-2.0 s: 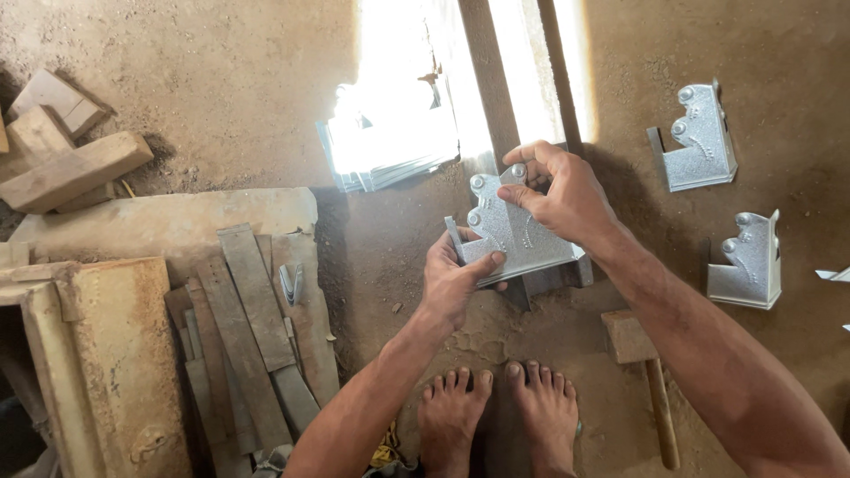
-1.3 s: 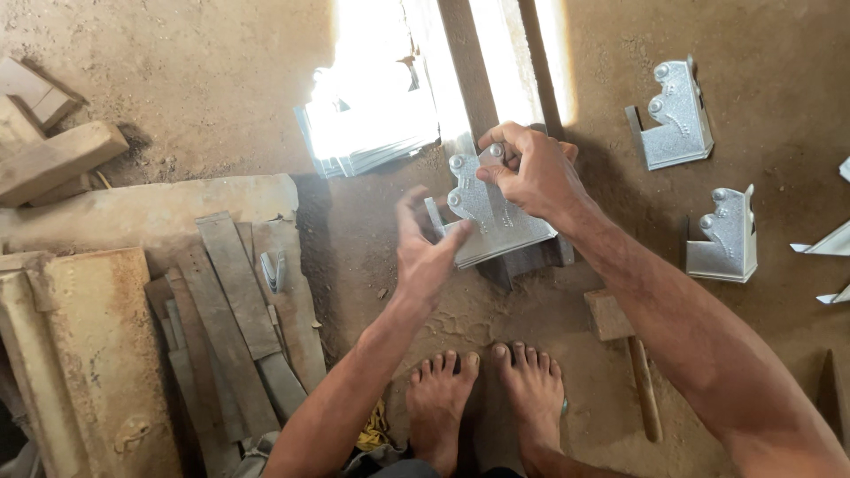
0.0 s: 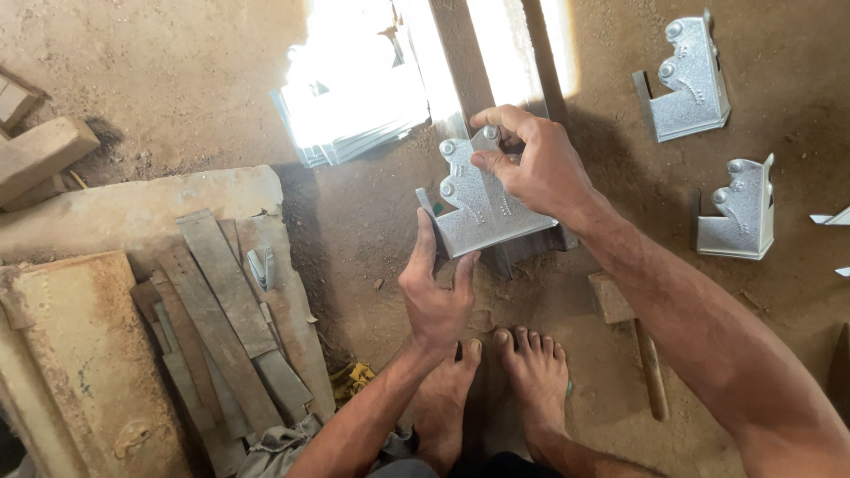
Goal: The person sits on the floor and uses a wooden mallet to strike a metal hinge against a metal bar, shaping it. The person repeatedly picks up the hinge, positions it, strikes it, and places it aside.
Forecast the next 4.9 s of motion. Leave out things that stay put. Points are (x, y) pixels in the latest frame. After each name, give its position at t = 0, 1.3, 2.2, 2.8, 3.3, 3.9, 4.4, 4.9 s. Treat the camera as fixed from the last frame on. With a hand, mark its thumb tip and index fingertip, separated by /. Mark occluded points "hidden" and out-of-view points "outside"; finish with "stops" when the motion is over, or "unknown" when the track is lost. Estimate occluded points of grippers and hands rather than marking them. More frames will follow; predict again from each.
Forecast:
wooden mallet: (627, 316) (627, 316) (627, 316) (646, 304) (704, 238) (691, 176) (784, 145) (728, 200)
embossed silver metal hinge: (486, 202) (509, 207) (497, 213) (491, 191) (490, 189) (492, 187) (494, 186) (509, 192)
left hand: (473, 252)/(421, 204) (491, 157)/(452, 116) (481, 159)/(449, 116) (505, 225)/(468, 134) (503, 228)/(470, 133) (500, 227)/(469, 134) (497, 224)/(467, 134) (509, 216)/(474, 138)
right hand: (472, 161)/(475, 127) (484, 153)/(479, 113) (480, 146)/(480, 98) (644, 369)/(665, 361) (628, 305)/(611, 308) (636, 266)/(621, 272) (643, 238)/(621, 257) (675, 300)/(646, 325)

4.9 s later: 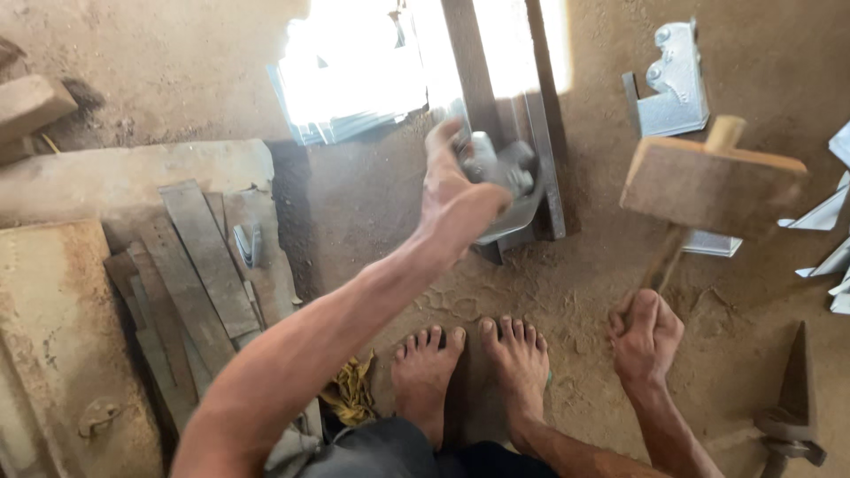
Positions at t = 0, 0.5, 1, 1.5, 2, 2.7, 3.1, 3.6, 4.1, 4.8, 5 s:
wooden mallet: (704, 199) (622, 214) (762, 240) (699, 187) (604, 309) stops
embossed silver metal hinge: (502, 179) (480, 178) (483, 179) (484, 177) (474, 179) (686, 63) (676, 89) stops
embossed silver metal hinge: hidden hidden hidden hidden hidden (367, 52) (364, 54) (372, 84) (482, 188) stops
left hand: (501, 204)/(470, 126) (485, 213)/(453, 126) (489, 220)/(458, 130) (492, 220)/(459, 129) (435, 149)/(400, 83) (359, 116)/outside (343, 71)/outside (336, 80)/(317, 20) (477, 151)/(459, 107) (468, 229)/(447, 182) (471, 226)/(450, 181)
right hand: (652, 294)/(624, 318) (604, 309)/(597, 331) (637, 294)/(615, 289) (624, 300)/(609, 321) (621, 344)/(626, 330) (644, 95)/(712, 34) (617, 162)/(664, 114) (565, 203)/(575, 172) (517, 199)/(510, 177) (514, 220)/(513, 184) (516, 200)/(536, 142)

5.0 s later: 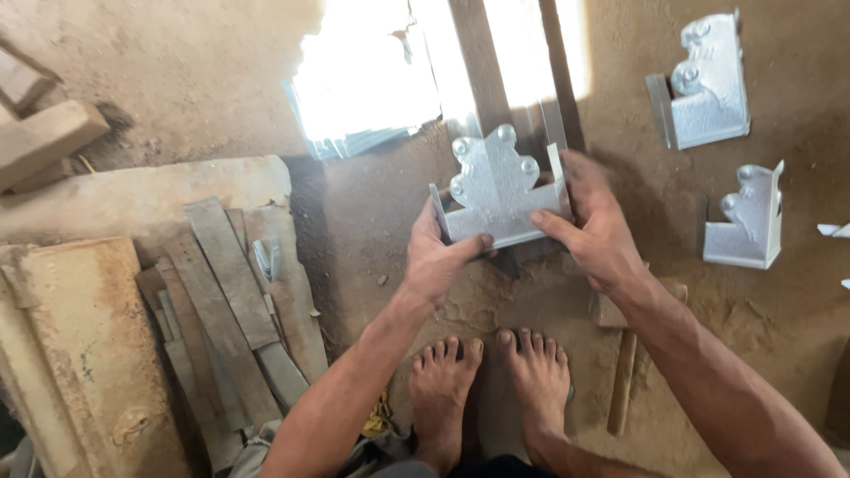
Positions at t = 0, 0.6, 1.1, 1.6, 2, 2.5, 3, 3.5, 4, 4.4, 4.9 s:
wooden mallet: (627, 325) (627, 325) (627, 325) (627, 325) (627, 325) (627, 325) (681, 276) (738, 191) (648, 134) (800, 168) (715, 211)
embossed silver metal hinge: (497, 197) (497, 199) (496, 203) (504, 209) (499, 203) (496, 194) (501, 191) (500, 190) (497, 189) (498, 189) (522, 194)
left hand: (488, 237)/(467, 191) (492, 237)/(471, 196) (493, 238)/(471, 197) (523, 139)/(480, 112) (504, 163)/(499, 142) (489, 207)/(449, 124) (516, 234)/(481, 133) (514, 234)/(484, 135) (515, 233)/(483, 131) (513, 231)/(482, 130) (530, 235)/(509, 152)
right hand: (534, 210)/(555, 150) (478, 164)/(492, 121) (476, 166)/(488, 128) (492, 157)/(494, 116) (492, 165)/(489, 119) (612, 303)/(656, 279) (656, 353)/(667, 343) (654, 337)/(631, 316) (636, 256)/(615, 284) (699, 245)/(644, 258) (686, 300)/(651, 325)

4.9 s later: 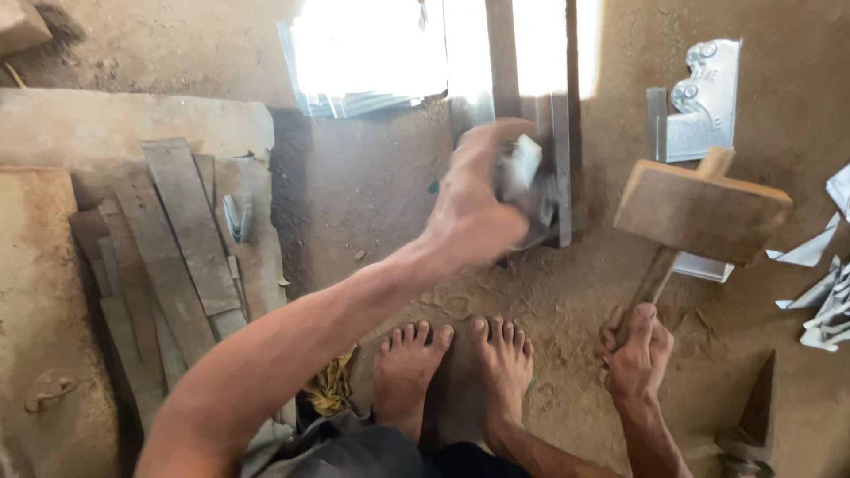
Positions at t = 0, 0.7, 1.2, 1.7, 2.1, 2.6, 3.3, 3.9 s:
wooden mallet: (693, 226) (713, 249) (742, 227) (589, 251) (597, 334) stops
embossed silver metal hinge: (523, 183) (499, 189) (502, 187) (503, 184) (493, 188) (516, 188) (724, 222) (724, 222)
embossed silver metal hinge: hidden hidden hidden hidden hidden (396, 39) (376, 23) (492, 186)
left hand: (524, 227)/(514, 139) (503, 234)/(480, 139) (503, 233)/(483, 138) (505, 226)/(485, 130) (363, 104)/(353, 67) (386, 86)/outside outside (453, 179)/(432, 139)
right hand: (650, 306)/(614, 327) (623, 314)/(596, 310) (638, 324)/(605, 326) (582, 334)/(584, 347) (602, 366)/(605, 345) (533, 189)/(499, 161) (664, 244)/(716, 209) (528, 215)/(531, 174)

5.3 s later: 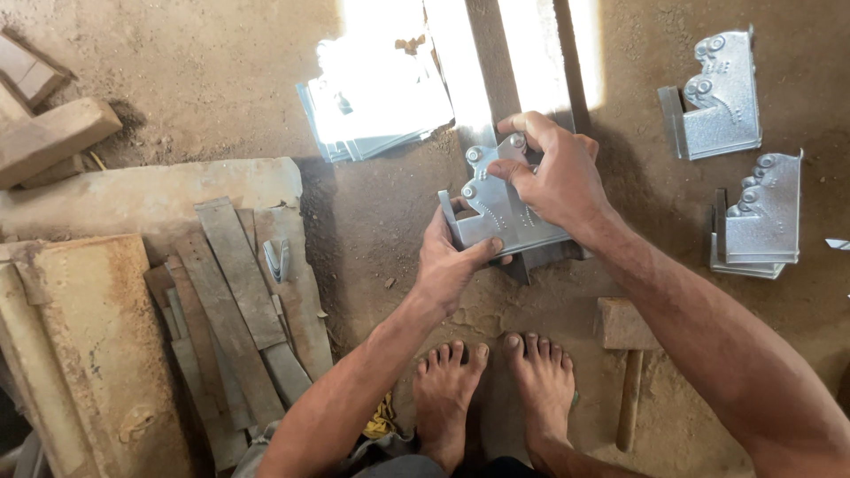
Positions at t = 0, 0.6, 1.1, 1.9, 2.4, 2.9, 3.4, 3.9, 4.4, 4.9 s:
left hand: (499, 239)/(479, 200) (539, 151)/(484, 113) (535, 175)/(501, 144) (490, 201)/(440, 148) (498, 218)/(465, 164) (498, 217)/(476, 175) (499, 217)/(469, 173) (538, 168)/(483, 122) (548, 192)/(497, 129) (485, 189)/(443, 114)
right hand: (489, 171)/(504, 131) (506, 154)/(507, 119) (488, 160)/(502, 110) (507, 169)/(514, 128) (492, 186)/(506, 134) (495, 176)/(505, 142) (494, 173)/(506, 146) (505, 169)/(505, 134) (503, 183)/(505, 140) (627, 282)/(653, 254)

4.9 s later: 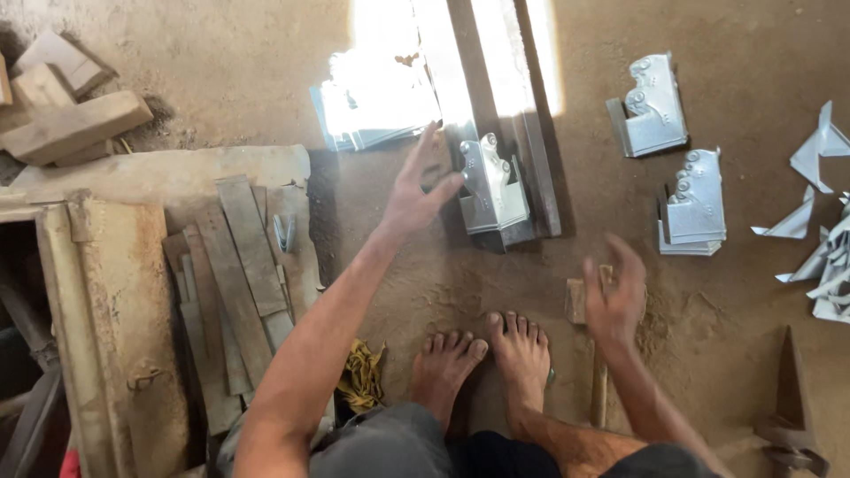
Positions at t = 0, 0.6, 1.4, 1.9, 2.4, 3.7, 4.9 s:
wooden mallet: (595, 319) (634, 290) (604, 190) (649, 174) (685, 171) (589, 218) (617, 308)
left hand: (466, 175)/(431, 117) (495, 223)/(471, 145) (494, 231)/(473, 149) (492, 231)/(473, 148) (503, 215)/(447, 145) (496, 227)/(467, 155) (423, 233)/(419, 213)
right hand: (589, 267)/(611, 243) (617, 356)/(636, 346) (600, 288)/(592, 317) (612, 254)/(588, 273) (630, 270)/(613, 298) (605, 292)/(590, 308) (493, 186)/(457, 182)

